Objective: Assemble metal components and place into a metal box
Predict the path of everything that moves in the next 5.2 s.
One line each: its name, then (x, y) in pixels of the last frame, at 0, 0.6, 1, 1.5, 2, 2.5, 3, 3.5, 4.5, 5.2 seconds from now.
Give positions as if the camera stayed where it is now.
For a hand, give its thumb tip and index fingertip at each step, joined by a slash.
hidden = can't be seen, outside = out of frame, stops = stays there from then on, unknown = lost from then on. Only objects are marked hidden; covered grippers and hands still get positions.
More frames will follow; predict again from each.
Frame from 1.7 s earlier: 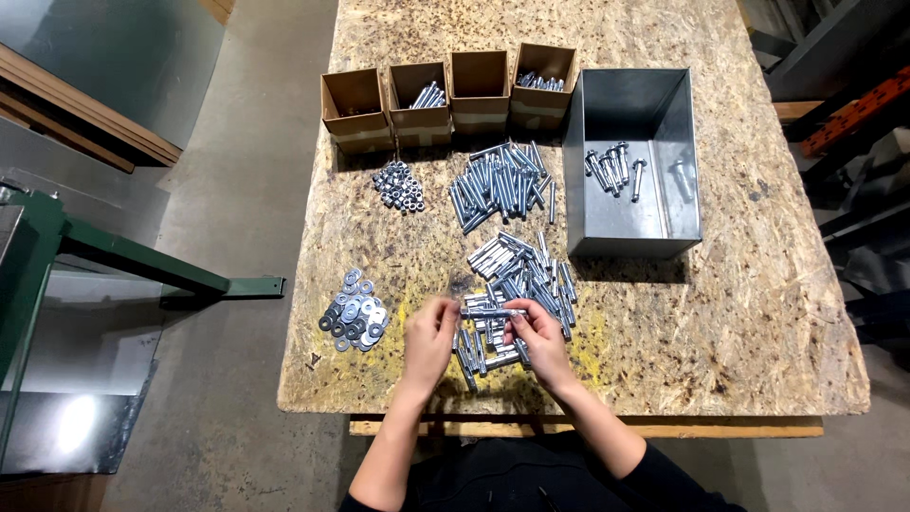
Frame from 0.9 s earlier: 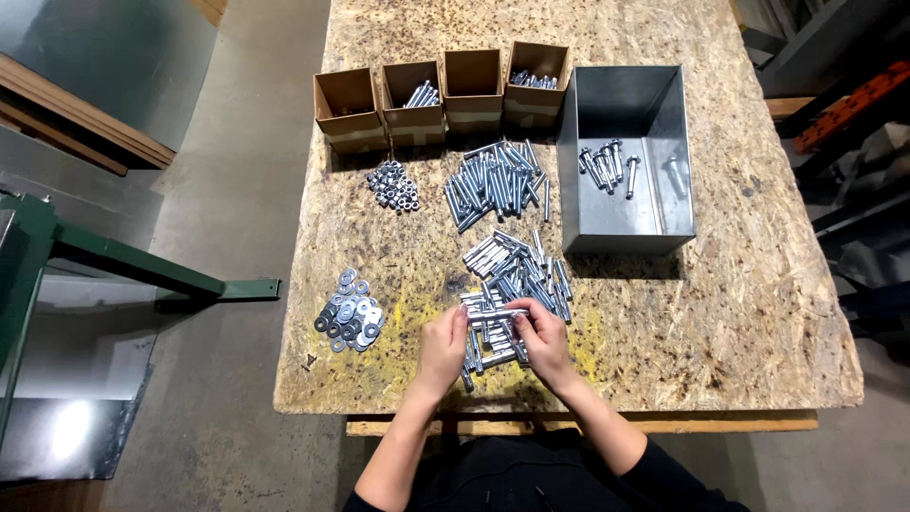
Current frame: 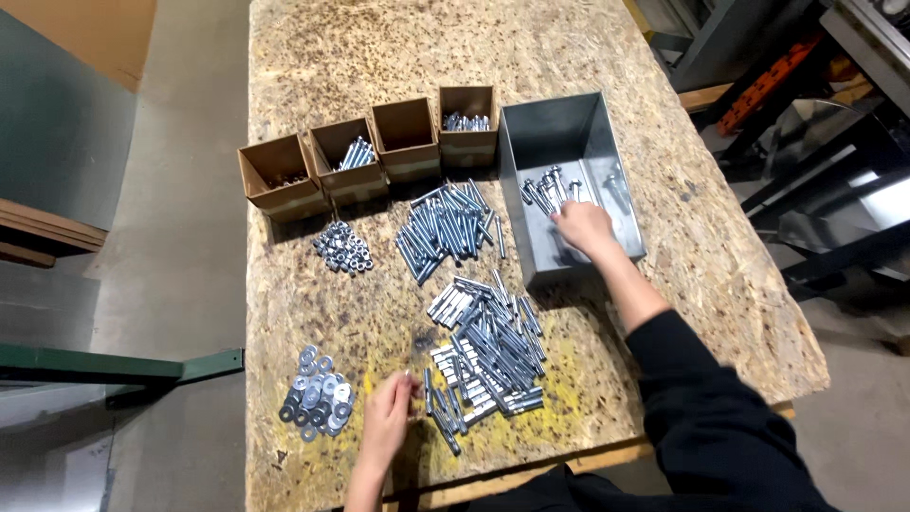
assembled steel sleeve anchor: (559, 218) (534, 214) stops
threaded steel bolt: hidden hidden hidden hidden (403, 250) (454, 326) (496, 353) (497, 334) (464, 376) (458, 353)
shiny steel sleeve: hidden hidden hidden hidden hidden (435, 300) (435, 300) (429, 298) (454, 385) (455, 353)
left hand: (411, 380)/(422, 388) (405, 377)/(421, 382) (418, 365)/(424, 366) (404, 270)/(394, 265) (399, 253)/(393, 253) (452, 344)/(458, 315) (421, 312)/(416, 305) (422, 317)/(417, 316) (446, 395)/(443, 378) (357, 324)/(356, 315)
right hand: (553, 207)/(562, 212) (543, 215)/(541, 210) (524, 247)/(516, 246) (482, 340)/(475, 334) (490, 334)/(485, 331) (465, 347)/(463, 323) (504, 327)/(497, 339) (519, 321)/(510, 327) (476, 365)/(459, 357) (475, 354)/(463, 347)

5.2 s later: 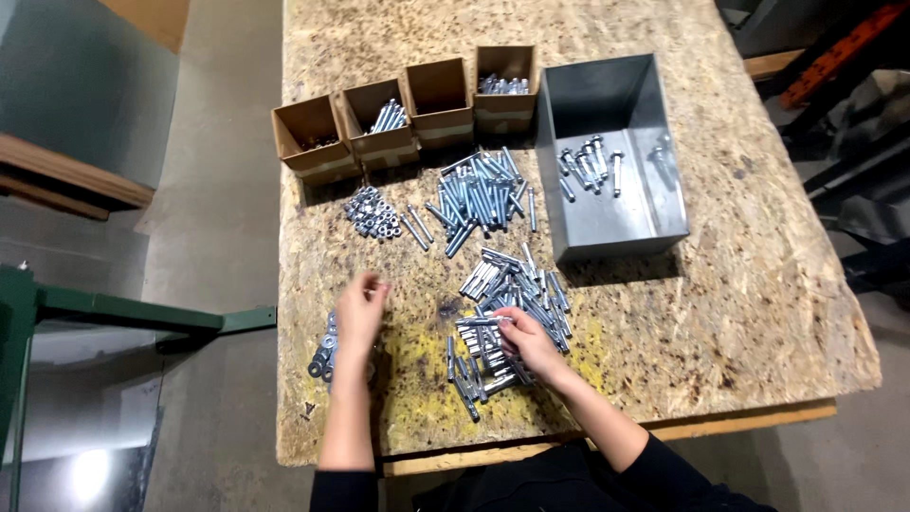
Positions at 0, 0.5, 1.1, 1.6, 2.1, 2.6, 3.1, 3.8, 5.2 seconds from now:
threaded steel bolt: (485, 321) (484, 314) (464, 315) (470, 298) (484, 288) (484, 293) (482, 340) (499, 362) (514, 352)
shiny steel sleeve: (482, 321) (480, 314) (463, 316) (469, 298) (481, 286) (482, 291) (481, 343) (502, 370) (517, 358)
flat steel washer: hidden (335, 316) (414, 314) (449, 297) (466, 286) (464, 292) (457, 344) (476, 365) (485, 351)
steel hex nut: hidden hidden hidden hidden (369, 231) (420, 282) (448, 347) (469, 370) (478, 351)
left hand: (386, 287)/(386, 278) (345, 318)/(330, 315) (414, 314)/(406, 309) (437, 303)/(431, 279) (386, 244)/(379, 235) (428, 284)/(425, 274) (450, 350)/(452, 347) (474, 371)/(468, 354) (487, 361)/(481, 335)
right hand: (502, 323)/(490, 316) (505, 316)/(492, 311) (483, 319)/(469, 312) (490, 302)/(477, 297) (503, 291)/(491, 284) (505, 295)/(493, 288) (504, 342)/(491, 332) (523, 360)/(508, 352) (541, 351)/(527, 343)

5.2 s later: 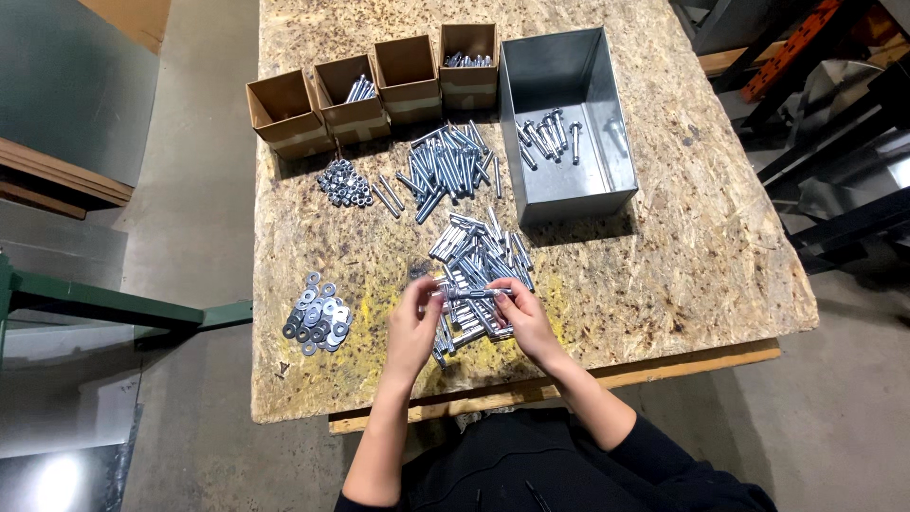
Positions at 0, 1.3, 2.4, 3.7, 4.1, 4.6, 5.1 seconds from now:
threaded steel bolt: (475, 293) (490, 244) (546, 157) hidden hidden hidden (541, 163)
shiny steel sleeve: (475, 293) (490, 244) (546, 157) hidden hidden hidden (541, 163)
threaded steel bolt: (391, 192) (391, 192) (391, 192) (391, 192) (390, 194) (390, 197) (451, 239)
shiny steel sleeve: (422, 317) (422, 317) (422, 317) (422, 317) (422, 317) (417, 310) (404, 287)
left hand: (449, 299)/(443, 277) (461, 246)/(462, 271) (433, 237)/(447, 248) (371, 304)/(376, 301) (413, 314)/(408, 312) (406, 312)/(411, 317) (408, 287)/(407, 278)
right hand: (501, 293)/(489, 287) (511, 248)/(502, 245) (555, 177)/(551, 175) (405, 213)/(405, 206) (379, 182)/(378, 188) (384, 190)/(392, 194) (459, 231)/(462, 216)

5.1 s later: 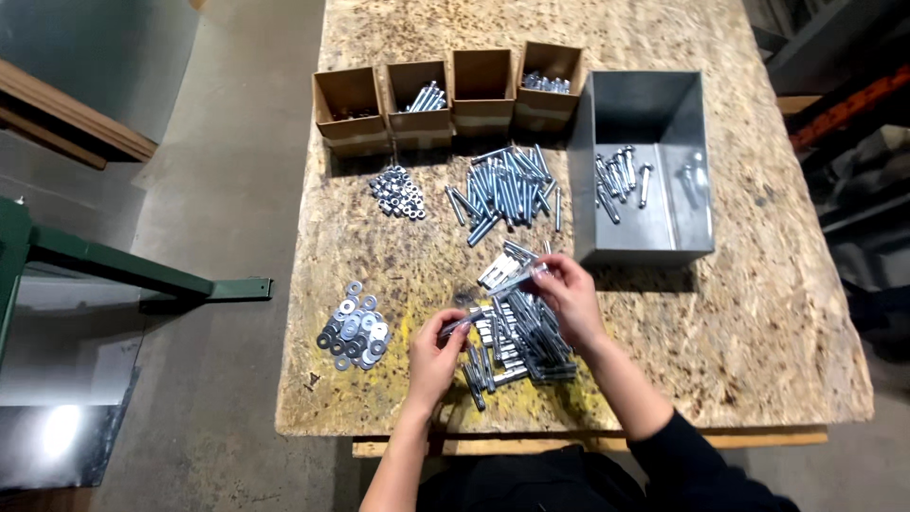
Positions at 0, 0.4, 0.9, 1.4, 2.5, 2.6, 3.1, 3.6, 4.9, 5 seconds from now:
threaded steel bolt: (516, 280) (530, 321) (529, 326) (499, 332) (479, 297) (477, 290) (484, 270) (494, 260) (516, 318) (519, 325)
shiny steel sleeve: (458, 323) (471, 342) (469, 346) (488, 339) (478, 297) (477, 290) (484, 270) (494, 260) (516, 318) (519, 325)
flat steel washer: hidden hidden hidden hidden (390, 283) (421, 278) (460, 265) (476, 253) (492, 319) (494, 326)
steel hex nut: hidden hidden hidden hidden hidden hidden hidden (404, 201) (483, 319) (485, 328)
left hand: (465, 327)/(465, 316) (475, 345)/(476, 333) (476, 352)/(473, 340) (497, 343)/(496, 330) (392, 282)/(385, 274) (424, 277)/(421, 272) (451, 272)/(456, 256) (420, 218)/(415, 202) (490, 327)/(484, 311) (497, 341)/(490, 321)
right hand: (529, 276)/(532, 259) (554, 321)/(557, 309) (553, 328)/(558, 314) (518, 330)/(512, 312) (503, 300)/(499, 291) (500, 294)/(498, 286) (505, 276)/(504, 266) (516, 265)/(515, 257) (536, 325)/(539, 308) (541, 329)/(542, 314)

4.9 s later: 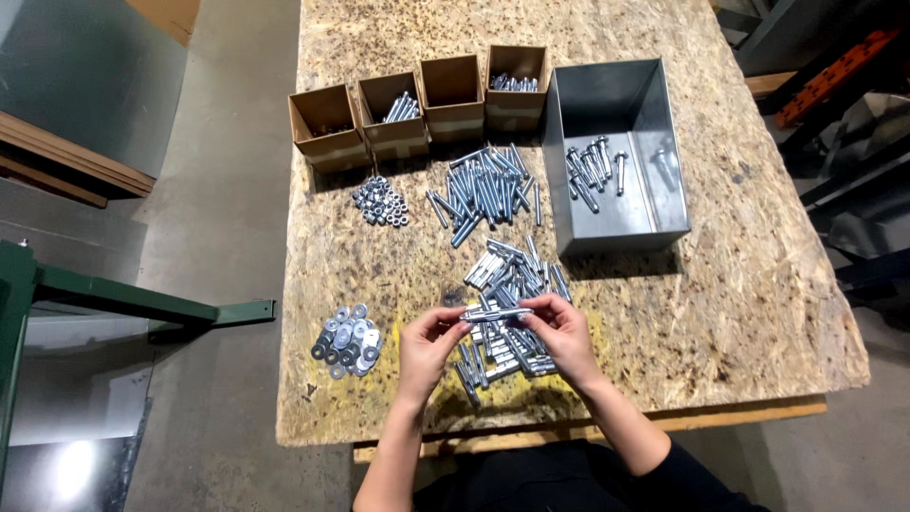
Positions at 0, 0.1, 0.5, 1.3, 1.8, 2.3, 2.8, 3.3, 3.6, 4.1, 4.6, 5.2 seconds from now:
threaded steel bolt: (498, 313) (501, 320) (503, 327) (501, 322) (492, 321) (499, 322) (507, 322) (605, 207) (625, 183) (623, 191) stops
shiny steel sleeve: (498, 313) (501, 320) (503, 327) (501, 322) (495, 321) (501, 322) (507, 322) (605, 207) (625, 183) (623, 191) stops
flat steel washer: (473, 316) (476, 323) (480, 328) (480, 322) (468, 322) (476, 322) (544, 247) (597, 189) (624, 159) (626, 178) stops
steel hex nut: (464, 316) (466, 324) (473, 330) (473, 322) (461, 322) (470, 322) (540, 246) (595, 186) (622, 156) (626, 174) stops
left hand: (471, 323)/(464, 308) (478, 336)/(470, 317) (478, 339)/(479, 326) (471, 333)/(476, 323) (455, 317)/(466, 323) (468, 320)/(472, 341) (477, 317)/(478, 328) (502, 268)/(510, 266) (483, 266)/(494, 267) (478, 254)/(488, 263) (449, 266)/(454, 268) (399, 272)/(404, 269)
right hand: (517, 318)/(519, 301) (523, 322)/(523, 306) (529, 326)/(526, 314) (521, 324)/(521, 310) (518, 327)/(519, 312) (521, 327)/(517, 313) (534, 320)/(523, 315) (599, 234)/(607, 232) (634, 194)/(638, 192) (626, 208)/(626, 211) (598, 174)/(611, 172) (462, 170)/(455, 168)

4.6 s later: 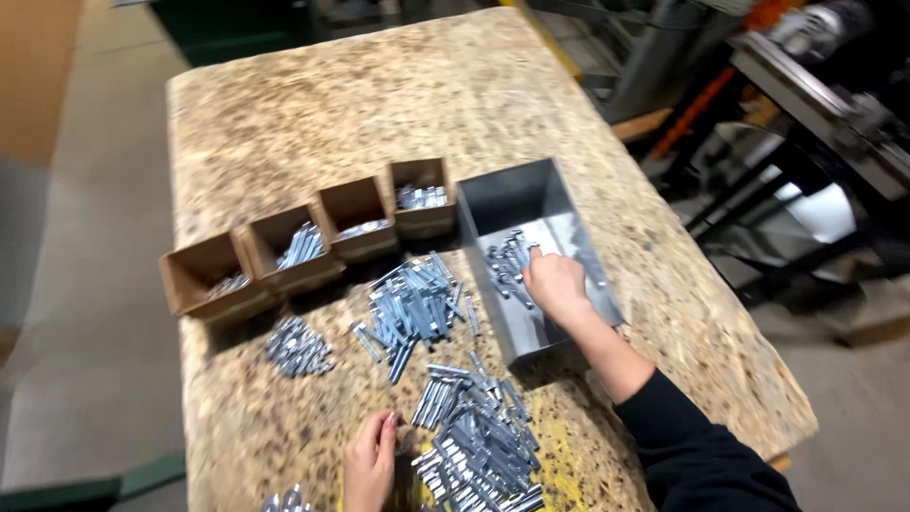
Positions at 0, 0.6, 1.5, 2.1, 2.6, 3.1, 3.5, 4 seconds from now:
threaded steel bolt: hidden hidden hidden (456, 396) (503, 439) (466, 464) (452, 488) (435, 492)
shiny steel sleeve: hidden hidden hidden (420, 411) (423, 429) (416, 479) (425, 498) (427, 496)
left hand: (391, 421)/(398, 419) (332, 447)/(339, 438) (334, 384)/(329, 368) (424, 446)/(417, 433) (437, 438)/(430, 447) (421, 492)/(418, 468) outside/(420, 499) (436, 504)/(432, 490)
right hand: (525, 272)/(536, 266) (384, 290)/(377, 289) (377, 290)/(366, 279) (459, 394)/(453, 379) (523, 435)/(527, 415) (490, 457)/(491, 439) (473, 482)/(472, 459) (441, 495)/(431, 477)

